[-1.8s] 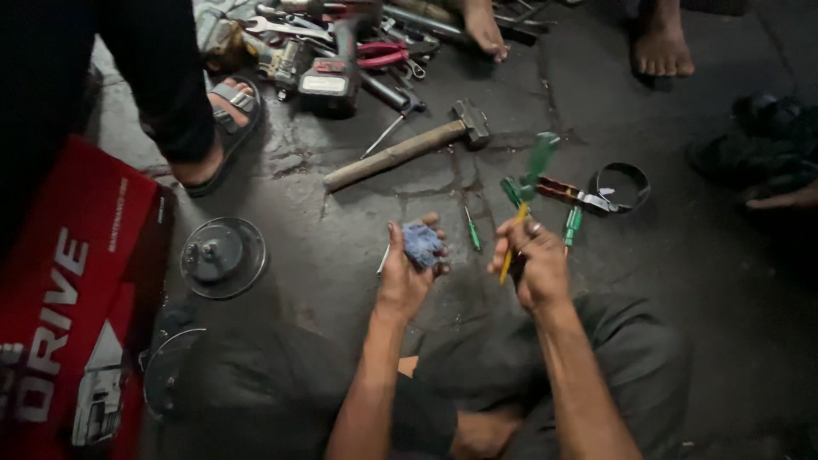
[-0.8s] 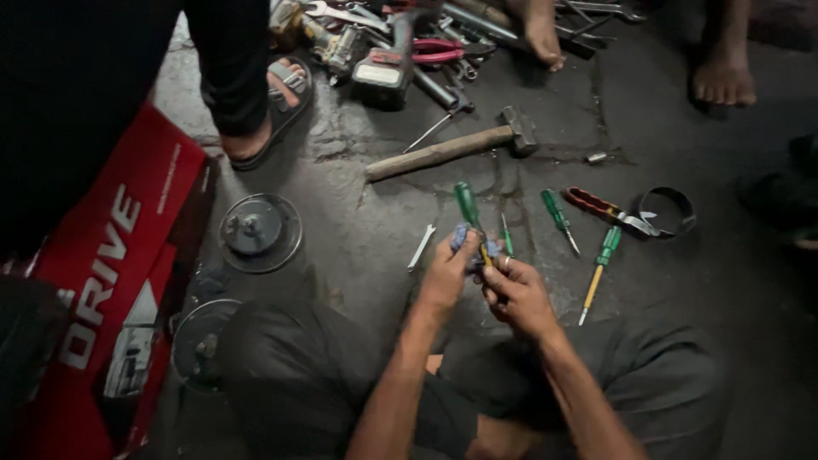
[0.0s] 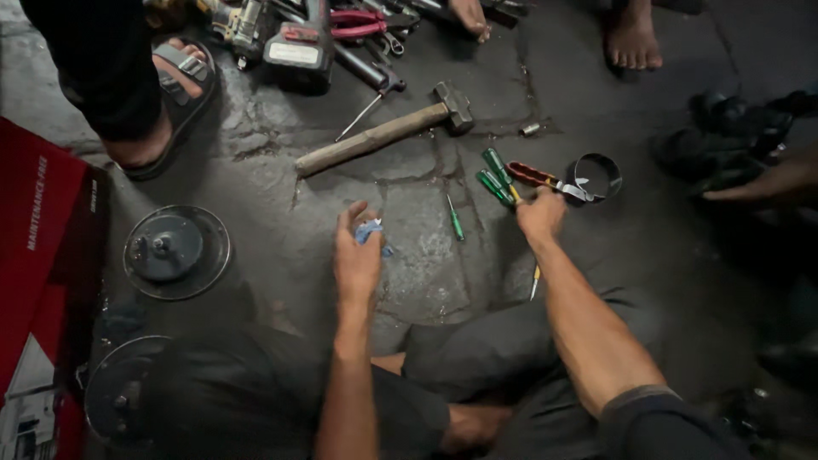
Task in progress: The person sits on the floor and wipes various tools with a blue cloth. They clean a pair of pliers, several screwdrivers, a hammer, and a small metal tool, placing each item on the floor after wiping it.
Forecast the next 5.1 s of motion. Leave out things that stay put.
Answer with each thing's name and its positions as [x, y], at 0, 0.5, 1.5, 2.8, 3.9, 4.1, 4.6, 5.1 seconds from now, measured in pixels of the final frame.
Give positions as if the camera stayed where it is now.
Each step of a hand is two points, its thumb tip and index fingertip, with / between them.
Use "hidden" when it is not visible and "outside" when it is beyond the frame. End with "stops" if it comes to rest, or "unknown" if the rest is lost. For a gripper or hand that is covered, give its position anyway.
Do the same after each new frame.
blue cloth: [369, 234] [367, 238] [366, 237] [366, 227] [353, 246] [359, 247] [375, 249] [466, 221]
small green screwdriver: [455, 220] [452, 220] [441, 228] [435, 236] [528, 207] stops
oil filter wrench with orange handle: [571, 187] [571, 187] [571, 187] [571, 187] [568, 177] [555, 161] [522, 106] [515, 106]
small silver spanner: [378, 224] [378, 224] [378, 224] [378, 224] [378, 224] [388, 228] [399, 211] [485, 192]
left hand: [376, 233]/[362, 205] [377, 235]/[373, 214] [375, 221]/[377, 218] [366, 215]/[361, 215] [362, 250]/[347, 240] [374, 261]/[349, 256] [389, 247]/[373, 239] [482, 217]/[471, 209]
right hand: [522, 200]/[533, 194] [455, 236]/[465, 226] [447, 228]/[448, 233] [445, 251]/[444, 233] [576, 171]/[589, 184] [559, 156]/[574, 153] [527, 128]/[527, 111] [473, 179]/[468, 184]

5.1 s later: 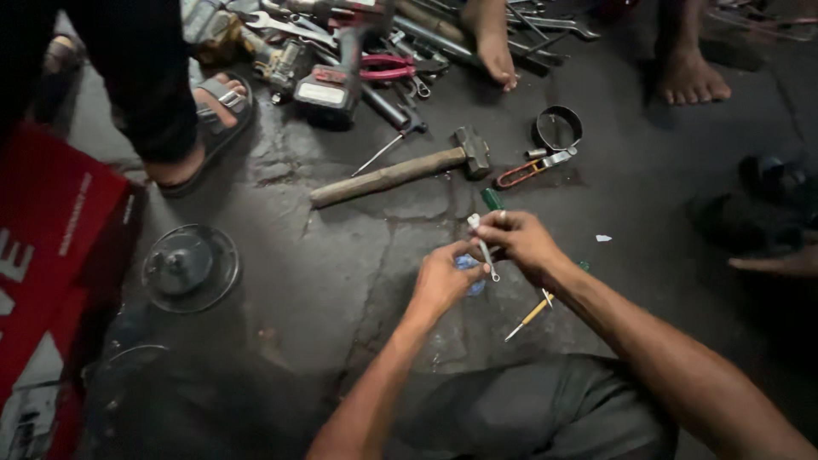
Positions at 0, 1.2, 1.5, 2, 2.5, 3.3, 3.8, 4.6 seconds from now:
blue cloth: [469, 272] [462, 225] [449, 238] [336, 324] [398, 229] [416, 222] [328, 343] [344, 309]
small silver spanner: [484, 248] [533, 183] stops
hammer with wooden handle: [400, 175] [403, 191] [403, 258] [377, 274] [371, 284] [380, 261] [359, 270] [367, 265]
left hand: [485, 271]/[476, 260] [357, 220]/[348, 206] [384, 326]/[361, 307] [356, 340]/[339, 323] [359, 349]/[322, 311] [380, 337]/[361, 341] [286, 306]/[336, 304] [372, 329]/[361, 329]
right hand: [481, 230]/[477, 234] [468, 232]/[468, 206] [454, 240]/[453, 222] [346, 368]/[326, 338] [409, 251]/[390, 238] [433, 246]/[419, 226] [351, 379]/[320, 353] [370, 330]/[345, 318]

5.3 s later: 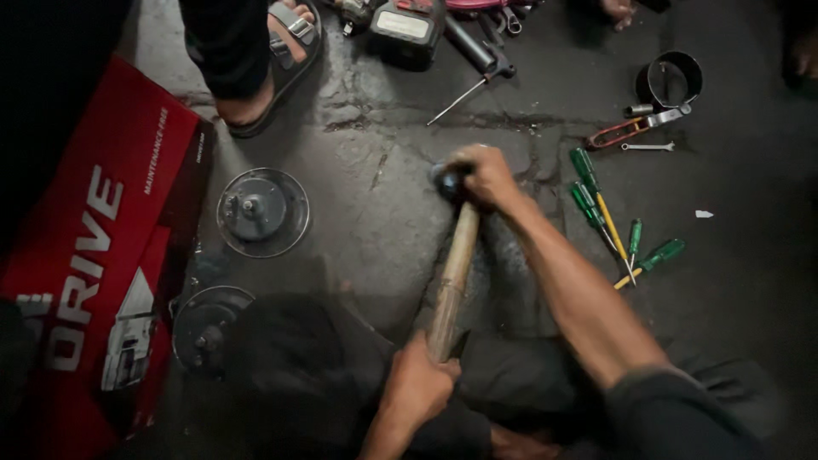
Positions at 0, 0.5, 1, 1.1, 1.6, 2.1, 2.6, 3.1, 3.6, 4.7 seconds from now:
blue cloth: [444, 175] [497, 201] [544, 203] [570, 205] [486, 229] [538, 247] [501, 259] [485, 232] [523, 269] [512, 278]
hammer with wooden handle: [456, 266] [449, 272] [449, 281] [446, 293] [447, 293] [466, 307] [471, 311] [477, 307] [483, 314] [477, 319]
left hand: [457, 361]/[431, 341] [464, 347]/[451, 335] [461, 359]/[439, 328] [455, 377]/[424, 345] [441, 393]/[418, 349] [463, 388]/[431, 344] [466, 375]/[450, 363] [470, 377]/[452, 360] [470, 385]/[454, 366] [468, 386]/[449, 371]
right hand: [471, 182]/[449, 163] [513, 183]/[507, 169] [541, 175]/[542, 165] [557, 173]/[553, 160] [469, 194]/[464, 183] [529, 193]/[526, 184] [527, 233]/[522, 222] [505, 209]/[498, 201] [543, 234]/[539, 223] [523, 228]/[528, 213]

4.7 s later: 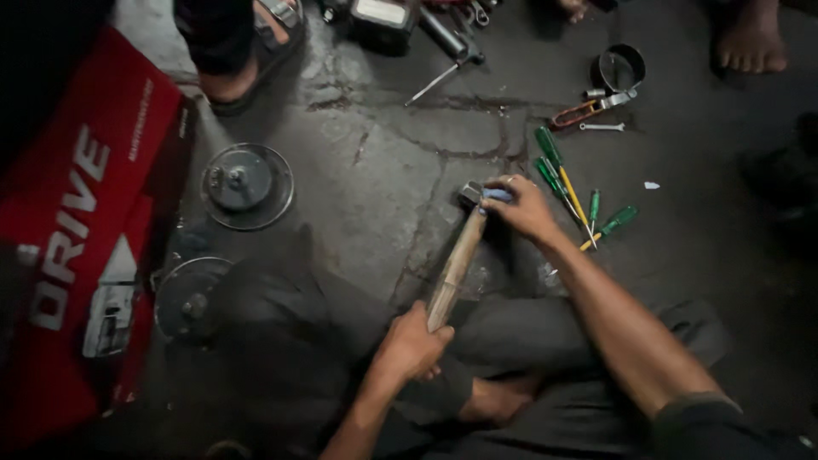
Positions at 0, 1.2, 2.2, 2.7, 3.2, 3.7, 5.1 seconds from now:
blue cloth: [495, 197] [525, 203] stops
small green screwdriver: [593, 208] [614, 195] [531, 195] [530, 195] [530, 196] [519, 162] [511, 163]
right hand: [495, 192]/[500, 179] [604, 190]/[622, 187] [530, 202]/[536, 192] [529, 199]/[537, 189] [527, 197]/[537, 187] [512, 172]/[516, 147] [500, 171]/[507, 145]

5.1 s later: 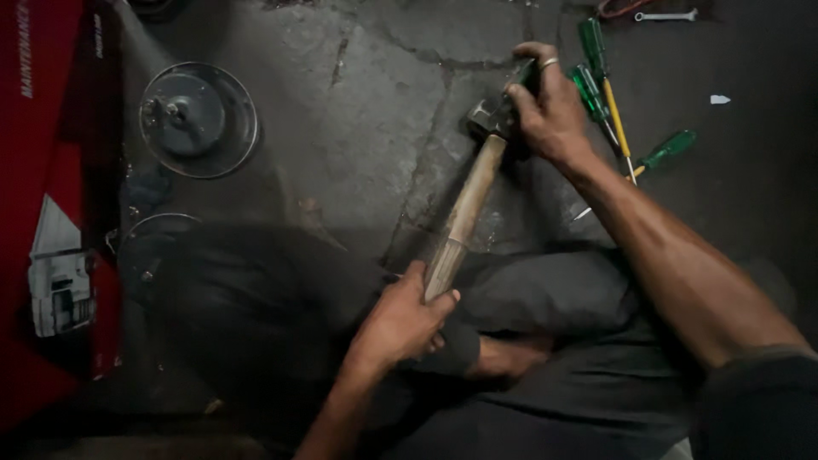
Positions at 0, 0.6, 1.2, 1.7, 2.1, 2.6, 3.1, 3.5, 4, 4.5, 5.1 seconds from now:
small green screwdriver: [521, 80] [527, 86] [535, 156] [528, 146] [520, 140] hidden hidden hidden hidden hidden hidden
hammer with wooden handle: [467, 215] [467, 215] [482, 253] [577, 89] [531, 61] [559, 57] [564, 52] [540, 46] [515, 51] [517, 54] [496, 48]
left hand: [455, 289]/[436, 281] [456, 289]/[440, 278] [476, 254]/[490, 207] [622, 75]/[600, 19] [575, 9]/[593, 5] [635, 8]/[592, 35] [627, 16]/[582, 56] outside/[559, 11] outside outside outside
right hand: [505, 85]/[515, 47] [504, 92]/[516, 55] [527, 163]/[544, 144] [534, 159]/[530, 141] [520, 151]/[519, 133] [474, 183]/[483, 169] [468, 183]/[475, 175] [458, 189]/[464, 175] [459, 177]/[464, 170] [463, 184]/[466, 169] [456, 175]/[461, 160]

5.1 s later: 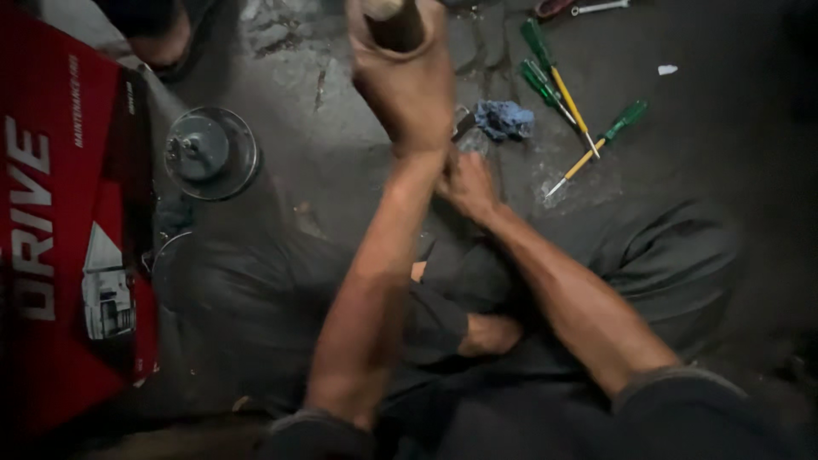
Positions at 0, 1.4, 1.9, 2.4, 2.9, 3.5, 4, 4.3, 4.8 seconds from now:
hammer with wooden handle: [406, 51] [412, 63] [396, 80] [386, 89] [367, 104] [370, 100] [373, 100] [383, 95] [386, 104]
left hand: [440, 4]/outside [438, 16]/outside [396, 20]/[376, 28] [379, 30]/[362, 37] [351, 40]/[347, 63] [357, 37]/[353, 58] [362, 39]/[359, 65] [374, 38]/[370, 60] [379, 40]/[380, 61]
right hand: [434, 176]/[438, 163] [435, 170]/[454, 147] [434, 167]/[444, 151] [442, 158]/[451, 163] [451, 150]/[457, 153] [436, 166]/[444, 156] [442, 158]/[447, 154] [442, 155]/[446, 150] [435, 162]/[441, 153]

